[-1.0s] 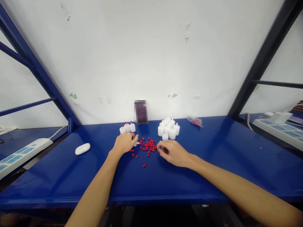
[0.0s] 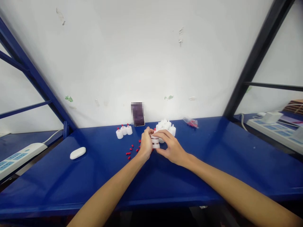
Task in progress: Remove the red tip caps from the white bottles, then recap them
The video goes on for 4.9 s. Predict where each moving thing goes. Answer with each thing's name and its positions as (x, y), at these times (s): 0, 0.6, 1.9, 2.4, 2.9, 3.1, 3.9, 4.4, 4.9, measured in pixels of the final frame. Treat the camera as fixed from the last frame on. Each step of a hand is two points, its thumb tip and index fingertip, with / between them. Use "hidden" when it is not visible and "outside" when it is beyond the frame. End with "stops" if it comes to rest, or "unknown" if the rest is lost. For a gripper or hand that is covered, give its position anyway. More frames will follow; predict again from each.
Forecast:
white nozzle bottle top with red tip: (156, 144) (159, 148) (156, 163) (156, 163) (156, 163) (156, 163) (156, 163) (155, 157) (151, 153)
white nozzle bottle top with red tip: (155, 140) (157, 145) (154, 160) (154, 160) (154, 160) (154, 160) (154, 160) (153, 157) (153, 147)
white nozzle bottle top with red tip: (154, 136) hidden (152, 139) (156, 142) (157, 142) (163, 146) (162, 138) hidden hidden
left hand: (149, 126)/(155, 134) (156, 138)/(157, 141) (148, 133)/(150, 137) (152, 138)/(155, 139) (156, 145)/(152, 145) (148, 137)/(148, 140) (148, 142)/(142, 145) (153, 159)/(155, 157) (156, 146)/(153, 146)
right hand: (158, 147)/(151, 136) (166, 149)/(156, 144) (164, 146)/(164, 145) (155, 146)/(156, 141) (150, 150)/(153, 143) (154, 144)/(161, 147) (162, 138)/(161, 136) (158, 157)/(157, 152) (155, 149)/(156, 147)

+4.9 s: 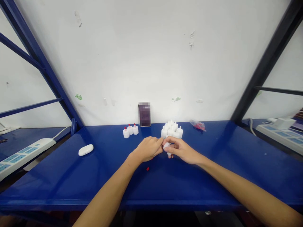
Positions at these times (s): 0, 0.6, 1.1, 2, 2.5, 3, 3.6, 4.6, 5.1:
white nozzle bottle top with red tip: (169, 152) (175, 151) (181, 150) (179, 142) (178, 139) (169, 150) (178, 144) (173, 146) hidden
white nozzle bottle top with red tip: (167, 146) (166, 141) (176, 147) hidden hidden hidden hidden hidden hidden
left hand: (163, 147)/(160, 147) (161, 141)/(160, 142) (150, 138)/(149, 141) (155, 147)/(147, 148) (155, 139)/(155, 141) (164, 150)/(162, 150) (147, 136)/(147, 140) unknown
right hand: (164, 150)/(164, 148) (163, 145)/(163, 142) (170, 149)/(171, 149) (173, 143)/(166, 132) (173, 140)/(168, 132) (165, 143)/(169, 144) (167, 143)/(175, 147) (170, 144)/(170, 145) (136, 137)/(132, 128)

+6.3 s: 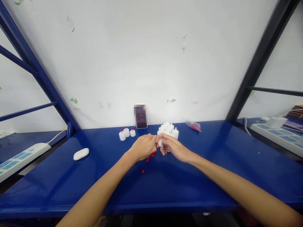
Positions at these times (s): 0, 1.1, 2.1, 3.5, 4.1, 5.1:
white nozzle bottle top with red tip: (161, 143) (168, 147) (167, 149) hidden hidden hidden
white nozzle bottle top with red tip: (122, 135) (121, 133) (155, 146) (170, 155) (168, 146) hidden
white nozzle bottle top with red tip: hidden hidden (123, 138) (123, 138) (123, 138) (162, 151)
left hand: (155, 143)/(154, 145) (125, 129)/(122, 125) (149, 144)/(153, 144) (148, 146)/(148, 149) (146, 145)/(138, 150) (157, 148)/(159, 151)
right hand: (161, 140)/(157, 143) (170, 148)/(165, 145) (159, 159)/(156, 140) (163, 151)/(171, 159) (169, 145)/(167, 144) (160, 157)/(159, 151)

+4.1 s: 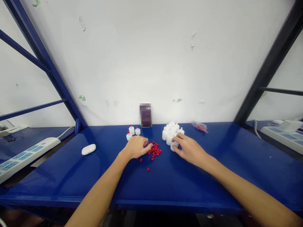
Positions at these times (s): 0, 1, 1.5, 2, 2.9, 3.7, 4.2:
white nozzle bottle top with red tip: (129, 136) (168, 150) (167, 153) (175, 144) (175, 144) hidden hidden
white nozzle bottle top with red tip: hidden (139, 140) (139, 140) (139, 140) (140, 140) (165, 150) (167, 152)
left hand: (151, 144)/(143, 148) (163, 146)/(165, 150) (163, 152)/(160, 154) (152, 147)/(145, 151) (140, 137)/(137, 140) (161, 145)/(162, 148) (164, 153)/(161, 152)
right hand: (174, 145)/(172, 143) (166, 155)/(165, 149) (160, 161)/(165, 157) (179, 136)/(173, 134) (177, 142)/(173, 140) (164, 157)/(163, 149) (160, 159)/(163, 155)

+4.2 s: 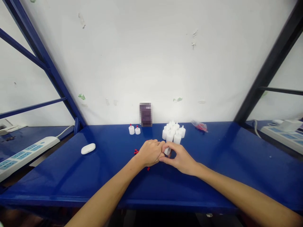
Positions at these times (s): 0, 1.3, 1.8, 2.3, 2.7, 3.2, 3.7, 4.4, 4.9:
white nozzle bottle top with red tip: (168, 151) (173, 147) hidden hidden hidden hidden hidden hidden hidden
white nozzle bottle top with red tip: (138, 131) (143, 128) (172, 147) (174, 150) (172, 148) (172, 147) hidden hidden hidden
white nozzle bottle top with red tip: hidden (143, 135) (143, 135) (143, 135) (143, 135) (143, 135) (169, 152) (170, 151) (173, 145)
left hand: (165, 153)/(161, 152) (141, 130)/(144, 126) (165, 147)/(169, 144) (156, 143)/(156, 147) (148, 145)/(140, 148) (142, 133)/(143, 132) (164, 146)/(162, 152) (164, 149)/(161, 151) (144, 143)/(137, 147)
right hand: (160, 159)/(164, 155) (171, 148)/(165, 145) (168, 149)/(169, 145) (166, 151)/(174, 158) (174, 143)/(169, 140) (174, 148)/(173, 148) (165, 157)/(165, 150) (163, 156)/(170, 157) (174, 143)/(170, 141)

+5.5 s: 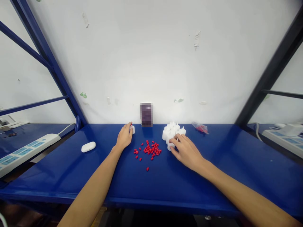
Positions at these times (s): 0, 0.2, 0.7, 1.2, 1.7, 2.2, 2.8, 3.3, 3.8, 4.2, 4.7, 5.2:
white nozzle bottle top with red tip: (133, 129) (135, 130) (167, 149) (167, 151) (178, 150) (171, 145) (173, 144) hidden hidden hidden hidden hidden
white nozzle bottle top with red tip: hidden (135, 134) (137, 132) (137, 132) (137, 132) (137, 132) (139, 131) (168, 146) (166, 151) (165, 150) (172, 154) (170, 151)
left hand: (131, 127)/(132, 122) (134, 127)/(135, 126) (158, 140)/(157, 144) (163, 150)/(160, 152) (142, 134)/(144, 137) (142, 138)/(138, 142) (139, 128)/(140, 128) (164, 142)/(167, 142) (161, 149)/(161, 151) (163, 149)/(160, 151) (166, 150)/(160, 151) (144, 145)/(138, 148)
right hand: (172, 145)/(170, 145) (172, 146)/(169, 146) (165, 155)/(165, 143) (163, 155)/(162, 154) (170, 149)/(175, 153) (172, 143)/(169, 142) (173, 143)/(171, 143) (167, 151)/(166, 144) (167, 149)/(162, 150) (164, 155)/(162, 151) (162, 157)/(172, 158) (170, 153)/(168, 152)

